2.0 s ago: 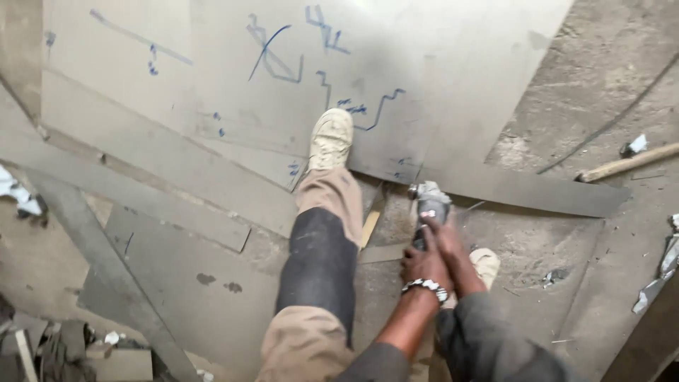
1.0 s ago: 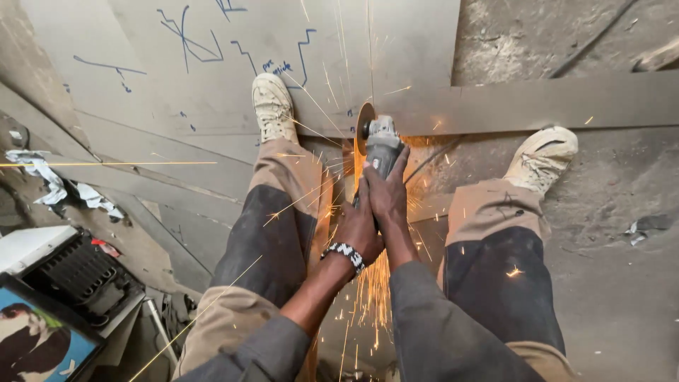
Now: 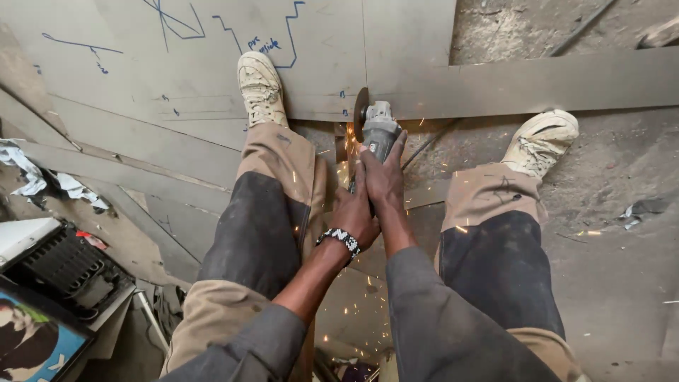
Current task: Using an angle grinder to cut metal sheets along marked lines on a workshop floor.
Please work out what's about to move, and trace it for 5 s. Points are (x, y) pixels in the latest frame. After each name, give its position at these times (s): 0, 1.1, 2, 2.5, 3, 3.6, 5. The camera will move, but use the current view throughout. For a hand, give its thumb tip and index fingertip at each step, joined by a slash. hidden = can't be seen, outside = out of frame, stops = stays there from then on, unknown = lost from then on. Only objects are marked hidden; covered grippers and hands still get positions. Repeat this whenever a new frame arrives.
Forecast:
angle grinder: (379, 136) (378, 123) (376, 107) (377, 97) (378, 100) (381, 98) (369, 70)
left hand: (378, 220)/(356, 164) (378, 212)/(353, 155) (379, 202)/(350, 140) (380, 195)/(353, 136) (380, 195)/(353, 132) (384, 190)/(356, 129) (373, 174)/(346, 107)
right hand: (362, 149)/(408, 129) (361, 135)/(405, 115) (360, 124)/(407, 99) (361, 113)/(407, 88) (362, 115)/(407, 90) (363, 112)/(409, 91) (349, 85)/(404, 61)

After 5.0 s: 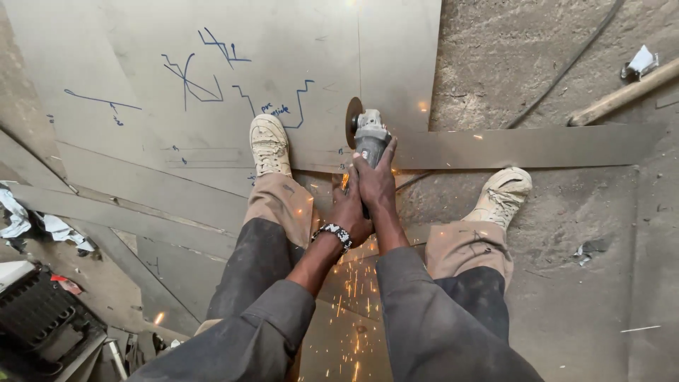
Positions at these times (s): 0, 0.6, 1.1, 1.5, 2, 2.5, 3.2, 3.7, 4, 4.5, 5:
angle grinder: (370, 143) (365, 130) (366, 128) (366, 127) (366, 124) (365, 119) (367, 123) (367, 118) (362, 121) (366, 118) (365, 100)
left hand: (375, 224)/(351, 169) (365, 216)/(346, 156) (366, 212)/(347, 158) (364, 208)/(346, 155) (368, 205)/(346, 151) (370, 201)/(346, 143) (369, 200)/(348, 147) (376, 201)/(346, 145) (373, 205)/(337, 149) (375, 195)/(341, 141) (374, 180)/(339, 124)
right hand: (356, 155)/(396, 136) (351, 142)/(391, 122) (351, 141)/(391, 119) (350, 139)/(392, 120) (351, 135)/(393, 116) (351, 132)/(392, 111) (354, 134)/(394, 116) (353, 127)/(396, 106) (340, 132)/(391, 113) (345, 131)/(394, 111) (344, 115)/(392, 93)

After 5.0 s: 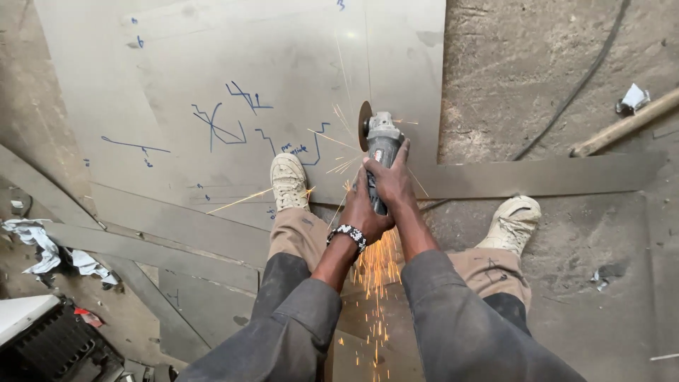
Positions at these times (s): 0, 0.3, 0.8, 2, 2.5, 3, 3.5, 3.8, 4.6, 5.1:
angle grinder: (383, 146) (382, 149) (379, 142) (379, 133) (377, 126) (378, 123) (377, 116) (377, 115) (378, 118) (375, 99)
left hand: (395, 218)/(360, 167) (395, 220)/(362, 171) (392, 210)/(358, 163) (387, 205)/(357, 159) (386, 198)/(355, 152) (388, 195)/(358, 150) (386, 187)/(354, 145) (385, 186)/(354, 142) (382, 187)/(356, 142) (384, 171)/(353, 127)
right hand: (365, 161)/(407, 138) (365, 161)/(408, 141) (361, 156)/(403, 134) (362, 146)/(406, 125) (359, 141)/(403, 118) (359, 138)/(404, 116) (358, 132)/(403, 107) (360, 131)/(403, 106) (361, 129)/(404, 108) (359, 114)/(403, 89)

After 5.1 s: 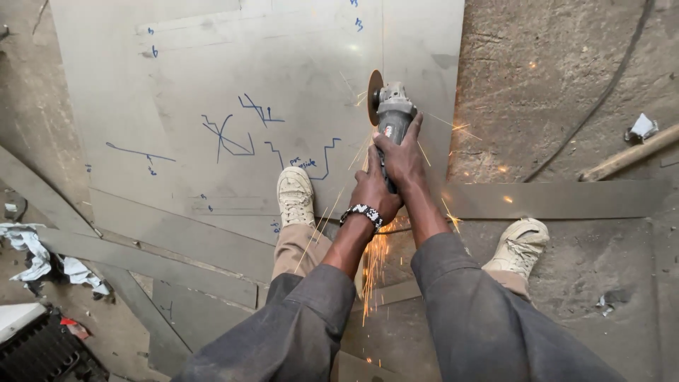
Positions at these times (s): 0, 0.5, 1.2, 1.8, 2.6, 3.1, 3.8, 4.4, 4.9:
angle grinder: (394, 120) (395, 124) (397, 117) (398, 110) (398, 99) (399, 93) (397, 87) (399, 82) (396, 65)
left hand: (402, 192)/(370, 147) (401, 193)/(373, 149) (397, 190)/(374, 143) (397, 184)/(374, 136) (403, 175)/(375, 125) (401, 170)/(375, 117) (398, 162)/(375, 113) (397, 157)/(376, 107) (396, 140)/(373, 90)
right hand: (376, 134)/(420, 111) (379, 137)/(422, 117) (380, 131)/(422, 108) (381, 123)/(424, 100) (380, 115)/(424, 92) (380, 105)/(425, 81) (381, 99)/(425, 76) (382, 94)/(425, 71) (380, 81)/(429, 55)

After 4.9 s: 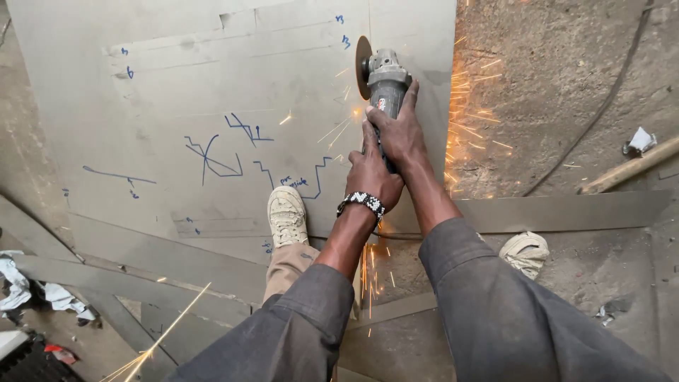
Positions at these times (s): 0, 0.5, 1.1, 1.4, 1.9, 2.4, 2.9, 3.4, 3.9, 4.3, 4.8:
angle grinder: (387, 92) (385, 84) (385, 79) (384, 71) (386, 73) (384, 56) (382, 49) (383, 47) (381, 39) (381, 29) (388, 24)
left hand: (389, 172)/(364, 118) (387, 164)/(362, 109) (390, 158)/(363, 105) (390, 153)/(361, 100) (389, 150)/(363, 99) (387, 137)/(358, 82) (381, 130)/(356, 74) (386, 126)/(360, 75) (382, 118)/(357, 65) (381, 110)/(355, 57) (395, 108)/(366, 50)
right hand: (371, 109)/(421, 79) (370, 99)/(420, 70) (369, 94)/(418, 63) (369, 85)/(419, 53) (370, 86)/(420, 60) (365, 72)/(418, 40) (364, 62)/(419, 35) (366, 60)/(420, 33) (365, 51)/(419, 24) (365, 44)/(419, 15) (370, 37)/(427, 8)

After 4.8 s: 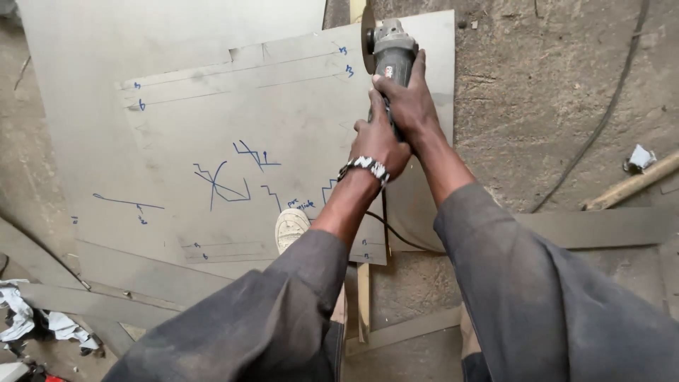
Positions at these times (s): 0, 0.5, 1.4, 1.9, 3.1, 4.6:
angle grinder: (393, 64) (515, 197) outside outside (633, 268) (568, 231)
metal sheet with blue sketches: (261, 156) (261, 156) (261, 156) (261, 156) (330, 126) (319, 126)
L-shaped metal offcut: (441, 122) (441, 122) (471, 167) (549, 148) stops
left hand: (401, 140)/(372, 87) (361, 254)/(345, 252) (459, 160)/(435, 176) (375, 232)/(363, 238) (257, 246)/(248, 241) (402, 198)/(391, 213)
right hand: (376, 76)/(427, 47) (516, 182)/(508, 179) outside outside (643, 259)/(636, 245) (564, 226)/(569, 191)

